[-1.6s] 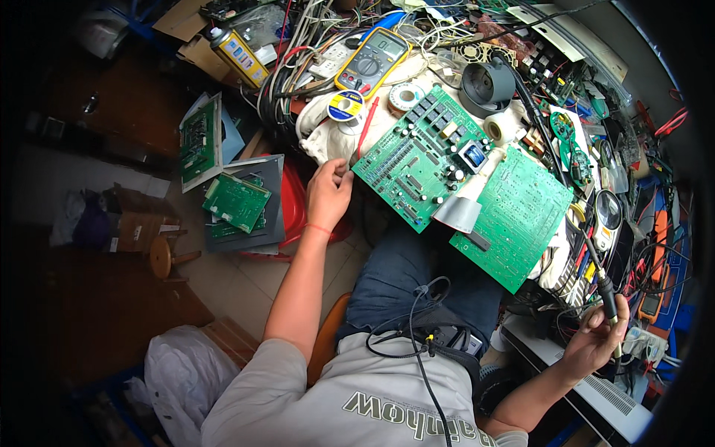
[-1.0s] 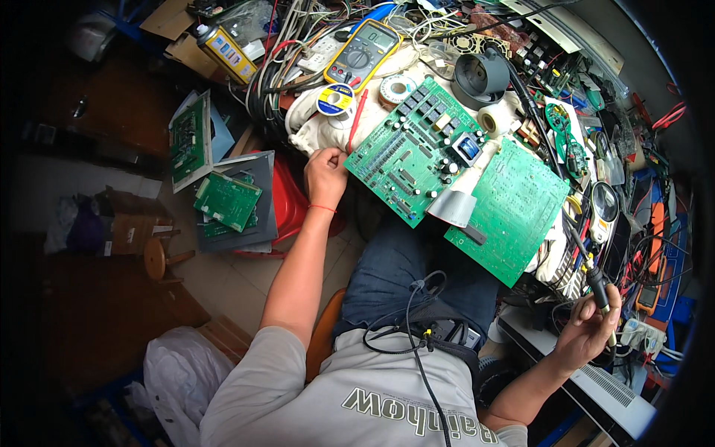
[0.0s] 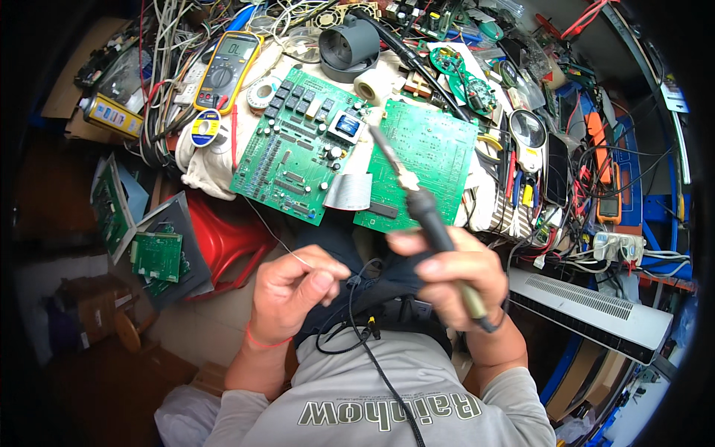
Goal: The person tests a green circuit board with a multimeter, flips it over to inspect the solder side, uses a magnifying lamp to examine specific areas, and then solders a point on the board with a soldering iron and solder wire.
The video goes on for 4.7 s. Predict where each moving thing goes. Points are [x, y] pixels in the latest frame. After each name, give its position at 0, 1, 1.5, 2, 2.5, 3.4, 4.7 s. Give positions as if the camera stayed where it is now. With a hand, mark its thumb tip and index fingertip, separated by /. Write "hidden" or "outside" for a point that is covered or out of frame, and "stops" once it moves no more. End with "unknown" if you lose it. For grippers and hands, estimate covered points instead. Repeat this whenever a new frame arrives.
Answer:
soldering iron with black and beige handle: [423, 210] [494, 162] [463, 169] [488, 176] [473, 184] [421, 199] [433, 161]
thin silver solder wire: [288, 249] [339, 205] [350, 230] [287, 247] [343, 250] [382, 231] [374, 127]
left hand: [330, 278]/[343, 273] [237, 215]/[259, 202] [335, 257]/[336, 252] [326, 252]/[334, 239] [323, 259]/[321, 259] [364, 257]/[360, 226] [368, 135]/[363, 132]
right hand: [406, 292]/[414, 265] [471, 199]/[486, 211] [444, 206]/[462, 216] [464, 217]/[488, 221] [449, 230]/[467, 232] [421, 255]/[422, 247] [441, 175]/[440, 153]

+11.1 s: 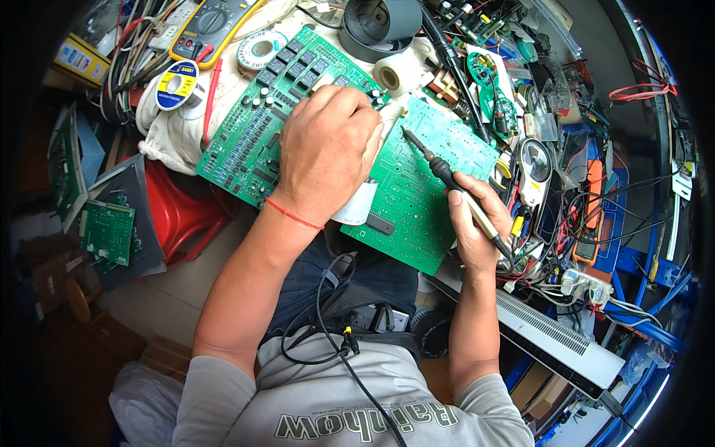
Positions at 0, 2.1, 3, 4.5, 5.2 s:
soldering iron with black and beige handle: [446, 175] [446, 174] [447, 173] [448, 175] [514, 188]
thin silver solder wire: [388, 123] [388, 123] [387, 123] hidden [330, 128]
right hand: [448, 194]/[455, 174] [450, 192]/[457, 173] [450, 192]/[457, 172] [452, 190]/[458, 173] [521, 207]/[527, 186]

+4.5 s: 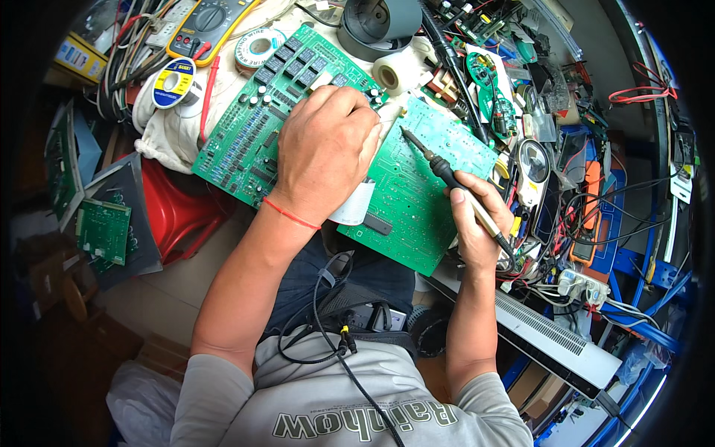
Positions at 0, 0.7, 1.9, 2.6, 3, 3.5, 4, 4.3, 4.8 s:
soldering iron with black and beige handle: [446, 174] [512, 188] [565, 101] [558, 98] hidden hidden hidden hidden hidden
thin silver solder wire: hidden [329, 127] [171, 189] [143, 146] [158, 171] [192, 199] [188, 209] stops
right hand: [450, 190]/[456, 173] [519, 208]/[525, 186] [574, 104]/[566, 104] [568, 113]/[551, 100] [600, 218]/[588, 201] [423, 274]/[429, 258] [478, 274]/[486, 258] [488, 274]/[494, 261] [495, 268]/[499, 254]

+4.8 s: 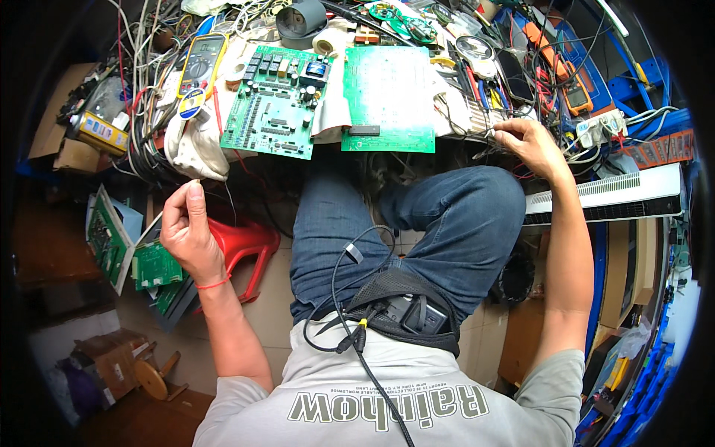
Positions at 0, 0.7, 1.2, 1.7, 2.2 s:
thin silver solder wire: [221, 182] [224, 181] [243, 140] [304, 74] [332, 73]
left hand: [193, 189]/[193, 184] [208, 185]/[206, 178] [234, 150]/[230, 140] [295, 89]/[291, 72] [322, 84]/[320, 73]
right hand: [497, 136]/[496, 129] [510, 127]/[501, 117] [498, 123]/[492, 113] [445, 86]/[440, 76] [430, 76]/[426, 66]

